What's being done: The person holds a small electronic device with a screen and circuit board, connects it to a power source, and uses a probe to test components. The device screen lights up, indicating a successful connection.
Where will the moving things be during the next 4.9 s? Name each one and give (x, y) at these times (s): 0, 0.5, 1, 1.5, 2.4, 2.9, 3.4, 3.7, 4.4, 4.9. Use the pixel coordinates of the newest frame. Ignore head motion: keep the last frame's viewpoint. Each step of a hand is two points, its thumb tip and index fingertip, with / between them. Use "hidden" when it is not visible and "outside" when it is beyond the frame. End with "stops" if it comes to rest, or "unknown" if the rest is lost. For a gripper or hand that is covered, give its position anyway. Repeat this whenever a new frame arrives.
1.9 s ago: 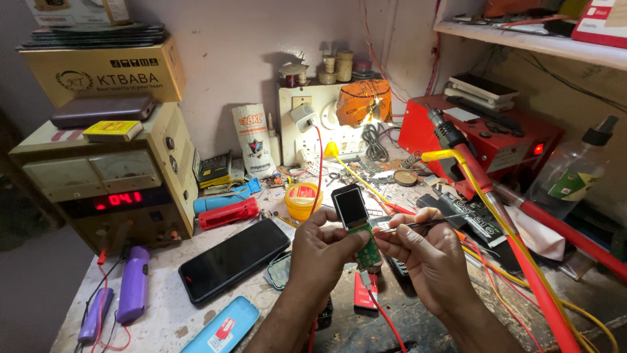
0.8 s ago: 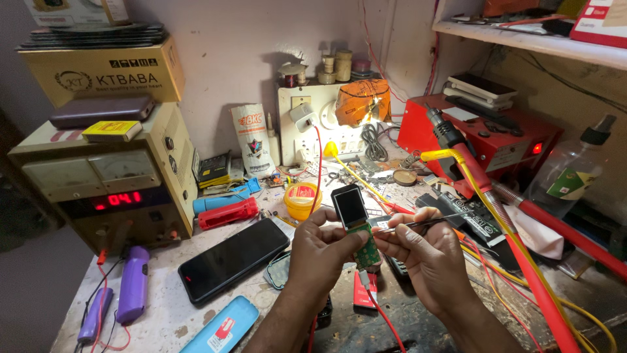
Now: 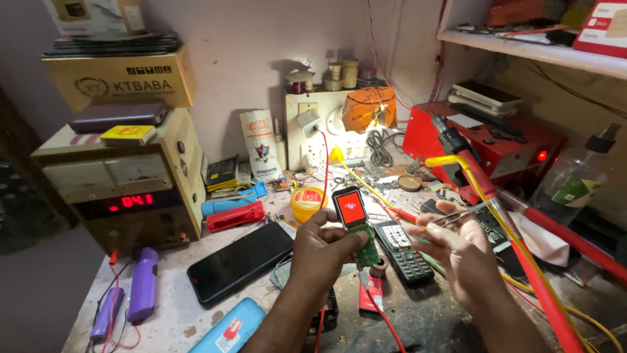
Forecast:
phone circuit board with screen: (357, 227) (356, 227) (354, 226) (339, 213) (338, 212) (338, 212) (336, 212) (336, 212) (333, 214) (327, 213)
metal tweezers: (451, 219) (430, 256) (439, 273) hidden hidden hidden hidden hidden hidden hidden
white charger cover: (310, 122) (310, 122) (310, 122) (310, 122) (304, 127) (303, 133) (309, 139) (314, 150) (328, 166) (340, 179)
red charging cable: (324, 184) (324, 184) (324, 184) (324, 184) (315, 161) (310, 164) (320, 172) (330, 201) (356, 280) (356, 229)
left hand: (363, 235)/(349, 220) (362, 234)/(348, 221) (361, 233)/(348, 220) (348, 221)/(337, 207) (347, 221)/(337, 209) (346, 221)/(337, 208) (346, 220)/(331, 210) (344, 219)/(335, 208) (341, 221)/(331, 210) (334, 220)/(323, 211)
right hand: (435, 225)/(439, 206) (437, 252)/(433, 238) (384, 213)/(387, 213) (320, 150)/(325, 118) (316, 134)/(314, 127) (329, 141)/(323, 124) (305, 145)/(309, 148) (317, 159)/(316, 153) (331, 173)/(335, 178) (349, 194)/(350, 176)

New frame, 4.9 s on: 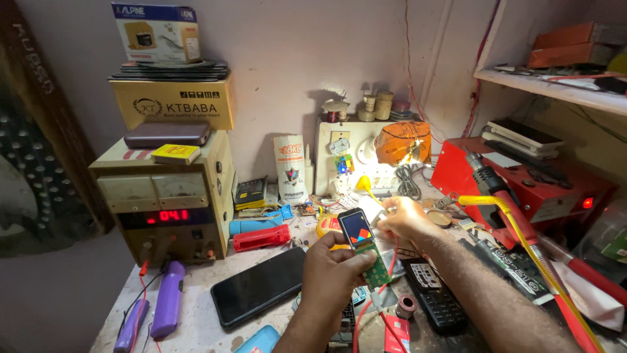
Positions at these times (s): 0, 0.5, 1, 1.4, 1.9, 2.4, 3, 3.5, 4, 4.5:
phone circuit board with screen: (364, 248) (364, 247) (360, 245) (355, 239) (357, 237) (358, 240) (357, 238) (359, 241) stops
red charging cable: (392, 267) (406, 268) (408, 271) (378, 235) (372, 225) (366, 211) (373, 225) stops
left hand: (372, 256)/(360, 245) (372, 254)/(361, 244) (369, 251)/(357, 241) (363, 247)/(351, 236) (365, 244)/(355, 233) (366, 246)/(356, 235) (366, 244)/(355, 234) (368, 244)/(355, 235) (369, 245)/(357, 235) (374, 245)/(361, 234)
right hand: (381, 228)/(383, 209) (382, 224)/(387, 218) (394, 211)/(390, 205) (364, 192)/(367, 184) (361, 182)/(359, 174) (356, 191)/(361, 184) (356, 185)/(363, 171) (355, 187)/(364, 179) (355, 185)/(364, 178) (359, 183)/(367, 173)

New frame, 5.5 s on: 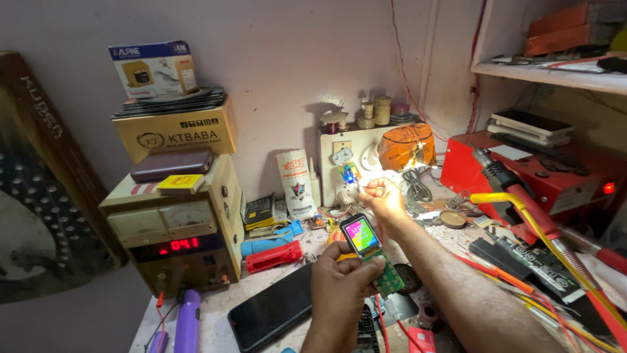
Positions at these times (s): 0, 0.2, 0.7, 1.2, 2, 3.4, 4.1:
red charging cable: (383, 236) (383, 237) (382, 235) (381, 234) (379, 227) (370, 211) (366, 209)
right hand: (361, 194)/(369, 186) (362, 195)/(370, 186) (362, 196)/(371, 186) (362, 195)/(371, 187) (359, 192)/(363, 180) (356, 190)/(356, 176) (382, 210)/(386, 201)

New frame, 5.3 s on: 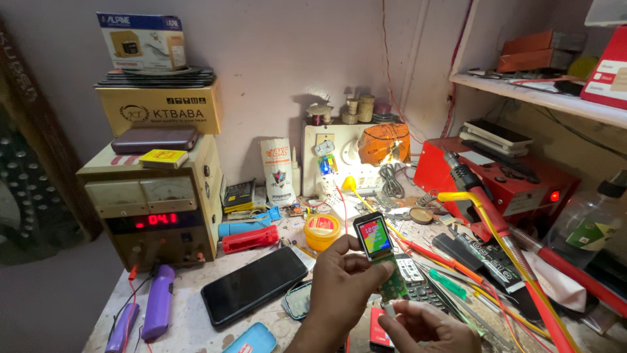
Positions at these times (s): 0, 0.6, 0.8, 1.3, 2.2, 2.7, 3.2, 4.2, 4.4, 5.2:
phone circuit board with screen: (382, 257) (382, 262) (380, 262) (380, 259) (363, 245) (366, 248) (372, 251) (379, 254) stops
red charging cable: (345, 216) (343, 218) (343, 219) (345, 217) (346, 341) (347, 348) outside (345, 216) stops
left hand: (389, 264)/(379, 254) (391, 270)/(381, 259) (388, 269)/(379, 257) (389, 268)/(379, 257) (371, 251)/(355, 242) (375, 254)/(360, 244) (381, 258)/(369, 249) (387, 262)/(376, 254) stops
right hand: (385, 314)/(395, 306) (391, 319)/(401, 309) (386, 317)/(397, 302) (390, 317)/(401, 302) (386, 313)/(393, 297) (386, 307)/(391, 293) (387, 308)/(394, 298) stops

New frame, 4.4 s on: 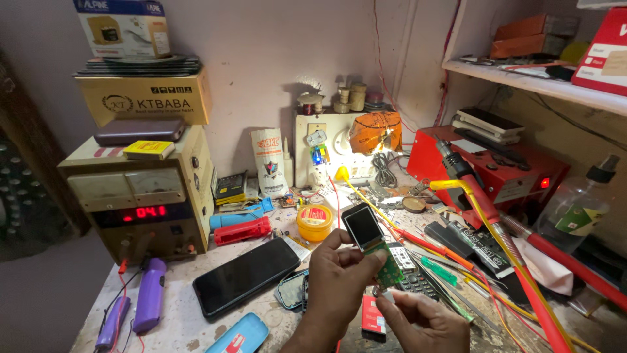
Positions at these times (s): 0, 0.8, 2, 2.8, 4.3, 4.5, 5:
phone circuit board with screen: (373, 247) (370, 245) (337, 229) stops
red charging cable: (338, 206) (339, 208) (328, 171) (327, 163) (332, 174) (332, 180) (331, 181)
left hand: (381, 255)/(370, 247) (380, 254)/(368, 244) (346, 234)/(335, 227) stops
right hand: (383, 300)/(389, 291) (382, 295)/(387, 292) (326, 173)/(327, 180) (326, 166)/(329, 172) (330, 177)/(333, 181) (332, 182)/(333, 184) (330, 182)/(335, 181)

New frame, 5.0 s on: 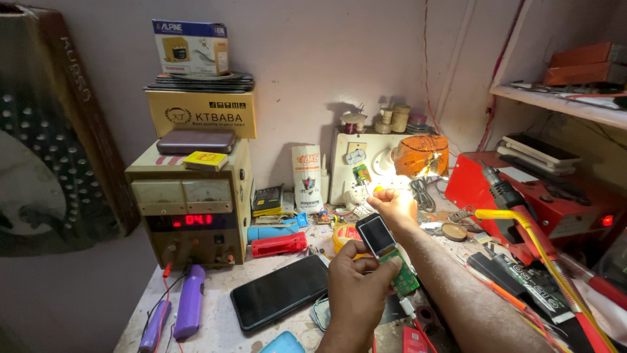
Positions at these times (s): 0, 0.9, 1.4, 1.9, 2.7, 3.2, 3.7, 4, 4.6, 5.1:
red charging cable: (370, 198) (370, 197) (371, 195) (372, 195) (368, 188) (367, 180) (369, 189) (371, 195) (368, 199) (366, 196)
right hand: (369, 199)/(374, 199) (368, 195)/(369, 200) (370, 196)/(374, 203) (372, 197)/(376, 205) (367, 188)/(370, 196) (366, 181)/(369, 189) (368, 190)/(370, 199) (371, 195)/(373, 202) (368, 201)/(373, 207) (365, 197)/(370, 199)

